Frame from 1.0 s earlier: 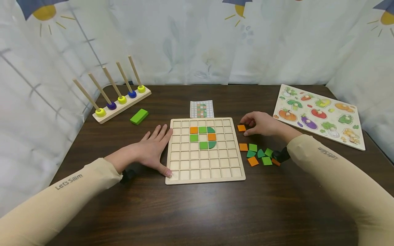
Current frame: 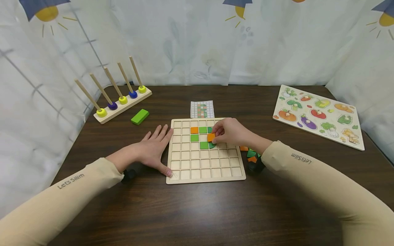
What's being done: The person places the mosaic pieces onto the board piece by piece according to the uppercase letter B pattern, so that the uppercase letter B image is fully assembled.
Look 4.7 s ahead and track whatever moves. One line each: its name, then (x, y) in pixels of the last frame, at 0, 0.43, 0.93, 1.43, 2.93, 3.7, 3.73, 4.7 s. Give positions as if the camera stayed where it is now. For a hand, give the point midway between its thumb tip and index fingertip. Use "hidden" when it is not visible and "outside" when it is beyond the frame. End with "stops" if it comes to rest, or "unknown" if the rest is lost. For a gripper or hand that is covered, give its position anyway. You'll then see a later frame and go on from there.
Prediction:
orange square tile: (211, 138) (197, 144) (195, 146) stops
light green square tile: hidden hidden hidden hidden (252, 140) (239, 131) (237, 132) (196, 154)
right hand: (207, 139) (192, 146) (190, 149) (190, 149) (248, 141) (235, 134) (233, 134) (192, 156)

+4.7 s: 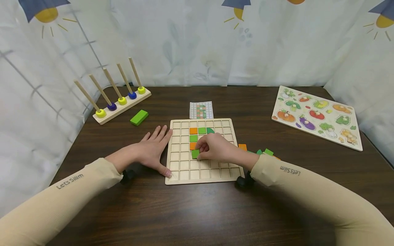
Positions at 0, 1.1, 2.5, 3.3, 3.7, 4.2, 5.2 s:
orange square tile: (243, 147) (243, 147) (244, 142) (212, 150) (204, 155) stops
right hand: (191, 156) (189, 157) (239, 143) (208, 154) (199, 159) (197, 158) (219, 145)

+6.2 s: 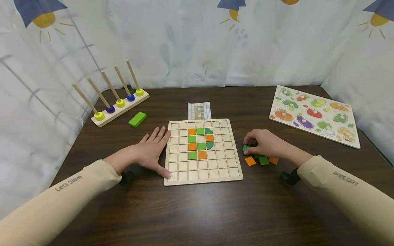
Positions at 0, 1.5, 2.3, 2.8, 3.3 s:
dark green quarter-circle tile: (246, 148) (222, 142) (211, 154) stops
right hand: (240, 150) (217, 143) (206, 155) (206, 156) (211, 152)

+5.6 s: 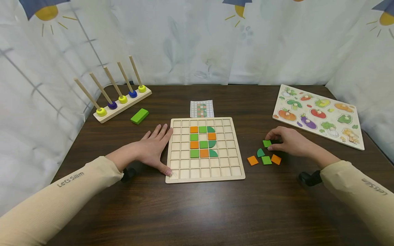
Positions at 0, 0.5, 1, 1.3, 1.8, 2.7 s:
light green square tile: (267, 143) (262, 137) (238, 138) (226, 145) (218, 152) (208, 158)
right hand: (262, 145) (258, 138) (235, 140) (223, 147) (216, 155) (207, 158)

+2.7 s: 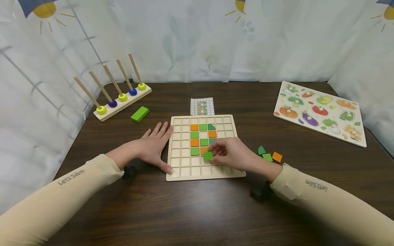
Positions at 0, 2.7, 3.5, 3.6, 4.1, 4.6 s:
light green square tile: (208, 156) (250, 140) (250, 140) (250, 140) (250, 140) (243, 135)
right hand: (207, 156) (190, 164) (216, 142) (229, 137) (246, 141) (239, 138)

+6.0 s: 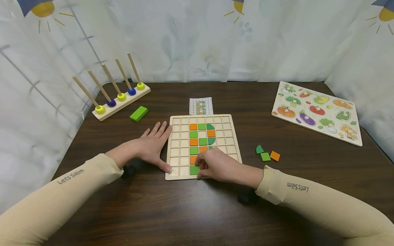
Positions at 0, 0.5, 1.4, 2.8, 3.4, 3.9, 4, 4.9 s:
orange square tile: (275, 156) (275, 156) (275, 155) (213, 163) (205, 169) stops
right hand: (191, 175) (197, 168) (268, 157) (211, 164) (202, 174) (201, 174) (200, 173) (247, 145)

